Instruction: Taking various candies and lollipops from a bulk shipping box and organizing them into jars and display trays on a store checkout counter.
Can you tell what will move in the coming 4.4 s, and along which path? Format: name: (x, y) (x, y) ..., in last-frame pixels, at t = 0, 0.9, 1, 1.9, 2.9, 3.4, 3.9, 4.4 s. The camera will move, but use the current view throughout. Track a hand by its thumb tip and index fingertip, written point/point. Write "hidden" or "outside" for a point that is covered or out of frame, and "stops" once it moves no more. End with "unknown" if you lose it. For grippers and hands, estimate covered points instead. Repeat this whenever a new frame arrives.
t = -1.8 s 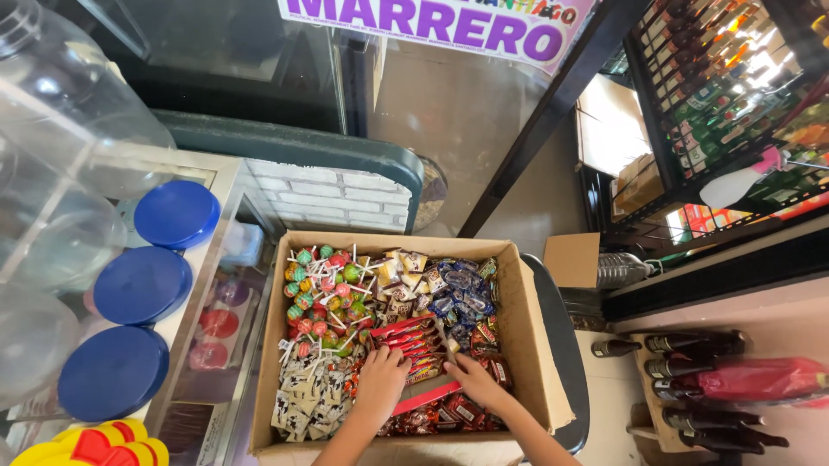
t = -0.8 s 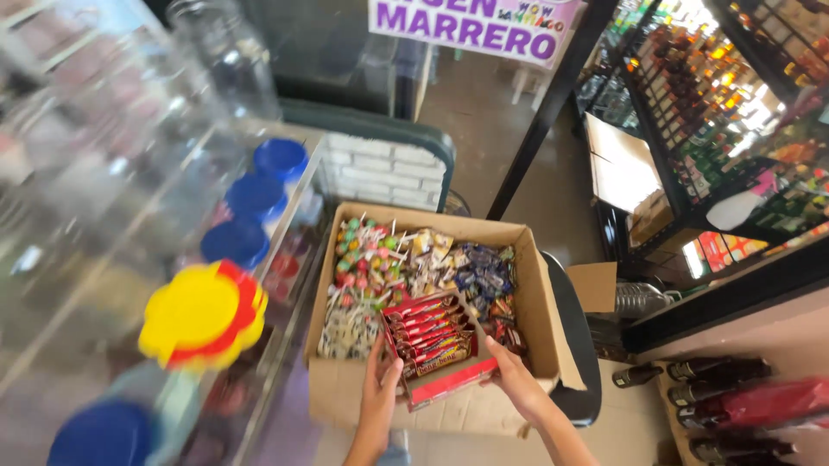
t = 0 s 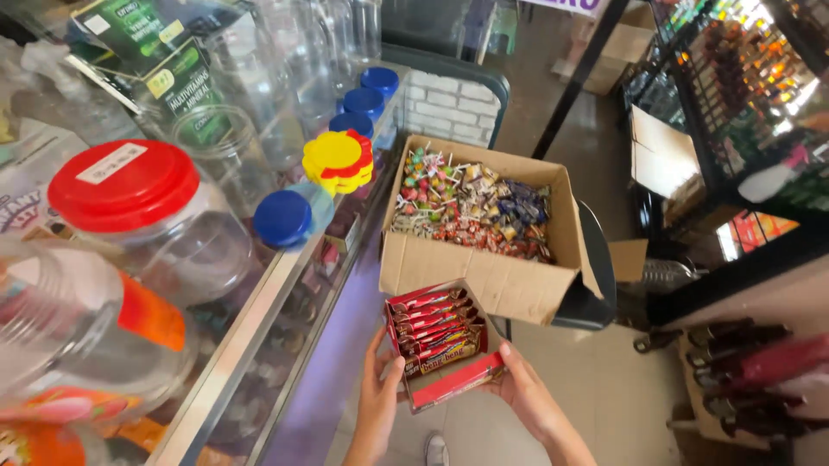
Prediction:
red display box of chocolate bars: (443, 344) outside outside outside outside outside outside outside
left hand: (400, 363)/(383, 335) outside outside outside outside outside outside outside
right hand: (507, 344)/(478, 343) outside outside outside outside outside outside outside

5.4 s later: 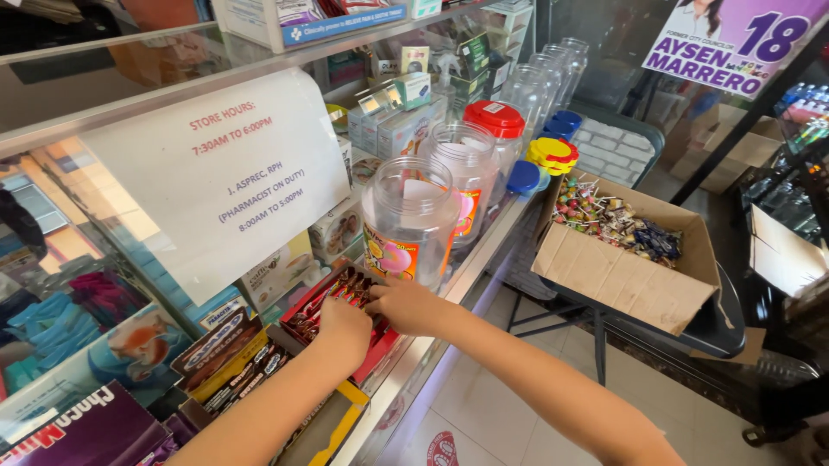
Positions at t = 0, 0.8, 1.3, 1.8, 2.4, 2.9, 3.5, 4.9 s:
left hand: (353, 335)/(352, 330) (387, 310)/(383, 308) (613, 287)/(609, 290) (646, 323)/(645, 316) (633, 283)/(633, 280) (626, 260)/(628, 259) (606, 233)/(608, 230) (598, 267)/(602, 262)
right hand: (390, 318)/(370, 314) (421, 324)/(405, 314) (582, 331)/(572, 318) (700, 336)/(685, 329) (670, 302)/(660, 300) (693, 284)/(684, 283) (644, 247)/(634, 248) (631, 272)/(620, 269)

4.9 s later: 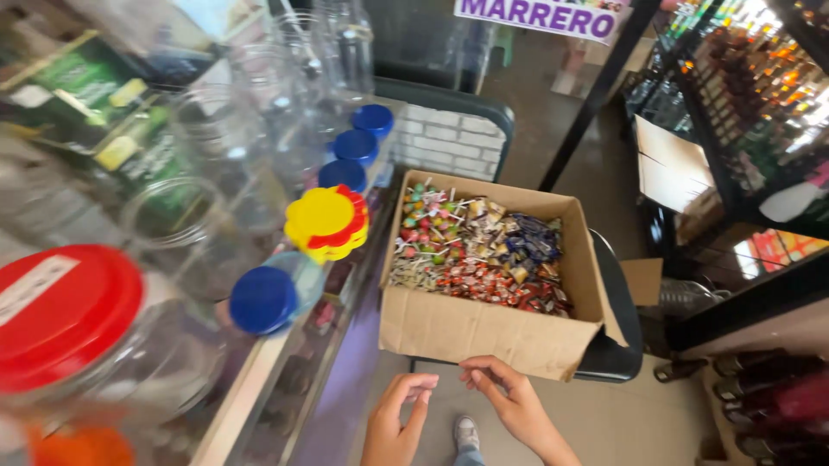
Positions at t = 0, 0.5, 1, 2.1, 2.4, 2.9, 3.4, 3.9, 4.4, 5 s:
left hand: (425, 393)/(431, 381) (480, 321)/(481, 304) (496, 311)/(495, 297) (477, 316)/(480, 314) (508, 307)/(511, 299) (531, 313)/(532, 308) (468, 286)/(469, 275) (309, 342)/(306, 326) (230, 378)/(205, 360) (241, 352)/(192, 326)
right hand: (477, 377)/(463, 367) (546, 307)/(543, 298) (538, 307)/(530, 279) (563, 288)/(551, 277) (552, 328)/(542, 299) (562, 300)/(551, 290) (495, 268)/(481, 259) (359, 324)/(340, 315) (259, 334)/(230, 316) (137, 322)/(75, 275)

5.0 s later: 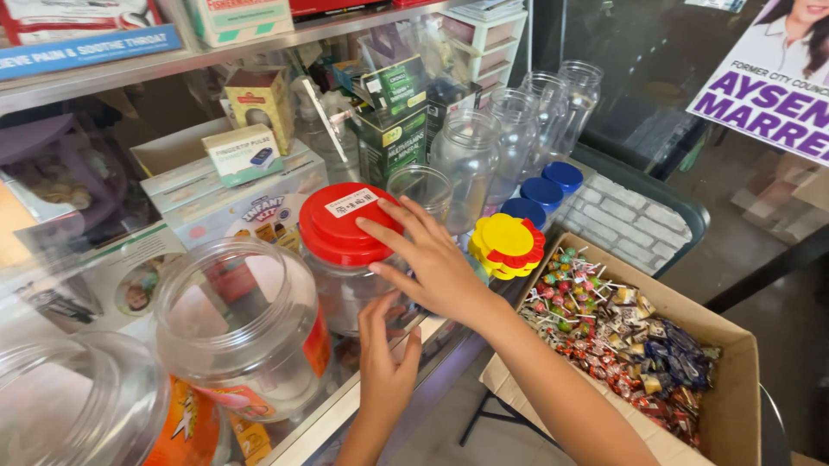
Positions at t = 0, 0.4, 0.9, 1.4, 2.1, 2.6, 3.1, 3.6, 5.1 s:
small clear plastic jar: (420, 197) (420, 197) (420, 197) (420, 197) (466, 185) (523, 327) (555, 367) (617, 336) (651, 323)
left hand: (415, 331)/(395, 292) (427, 335)/(397, 299) (411, 295)/(353, 280) (431, 305)/(422, 288) (448, 325)/(451, 296) (542, 395)/(466, 290) (569, 415)/(511, 318) (624, 373)/(593, 316) (658, 375)/(661, 359)
right hand: (375, 271)/(362, 220) (346, 287)/(372, 200) (349, 274)/(373, 199) (421, 233)/(425, 190) (489, 207)/(505, 183) (572, 368)/(570, 345) (679, 398)/(673, 371) (743, 428)/(734, 420) (690, 414)/(689, 409)

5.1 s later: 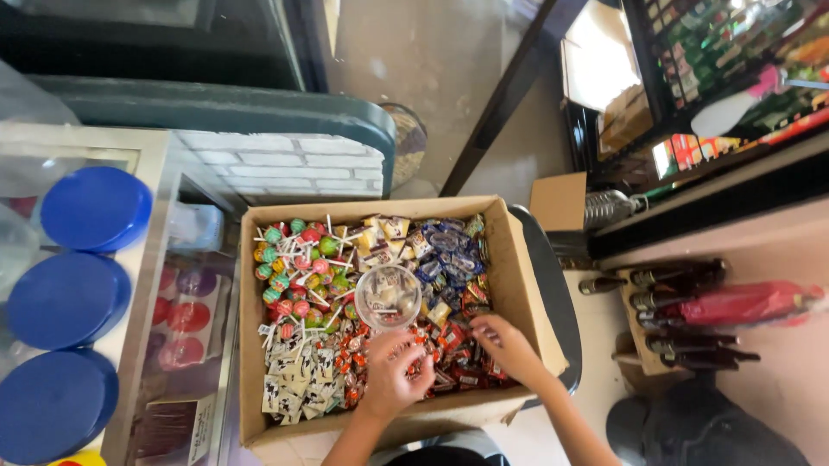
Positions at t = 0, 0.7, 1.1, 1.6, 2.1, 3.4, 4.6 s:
small clear plastic jar: (387, 298) (387, 298) (387, 298) (387, 298) (387, 298) (387, 298) (454, 259)
small red wrapped candy bar: hidden hidden (518, 361) (513, 353) (439, 326) (402, 279) (402, 279)
red and black wrapped candy bar: hidden hidden hidden (457, 332) (394, 340) (376, 295) (238, 381)
left hand: (427, 357)/(419, 348) (463, 362)/(471, 351) (466, 369)/(470, 353) (466, 356)/(466, 351) (376, 354)/(367, 346) (362, 308)/(350, 295) (229, 399)/(211, 398)
right hand: (476, 335)/(474, 325) (496, 370)/(487, 339) (495, 360)/(490, 348) (502, 345)/(499, 335) (450, 290)/(447, 284) (461, 361)/(456, 318) (477, 298)/(476, 289)

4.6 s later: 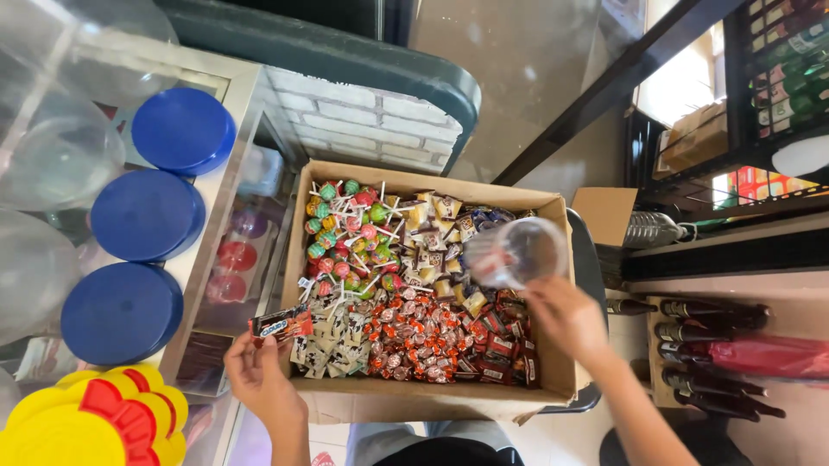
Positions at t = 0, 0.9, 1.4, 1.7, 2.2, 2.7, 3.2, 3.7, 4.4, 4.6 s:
small clear plastic jar: (516, 254) (515, 261) (433, 274) (435, 276) (436, 276) (437, 277) (432, 280) (426, 277) (432, 282) (432, 282)
red and black wrapped candy bar: (281, 325) (341, 298) (424, 294) hidden hidden hidden hidden hidden hidden hidden
bunch of red wrapped candies: hidden hidden hidden hidden (517, 355) (521, 344) (510, 329) (432, 284) stops
left hand: (270, 340)/(253, 336) (326, 306)/(310, 293) (428, 300)/(428, 288) (432, 302)/(433, 289) (433, 301)/(435, 289) (441, 304)/(444, 290) (433, 298)/(429, 287) (410, 288)/(408, 270) (452, 324)/(457, 307) (491, 363)/(500, 352)
right hand: (530, 297)/(531, 288) (514, 305)/(517, 296) (482, 322)/(483, 308) (492, 379)/(488, 317) (542, 358)/(514, 340) (531, 348)/(526, 338) (503, 331)/(509, 325) (455, 275)/(458, 260) (519, 299)/(517, 288) (513, 349)/(509, 321)

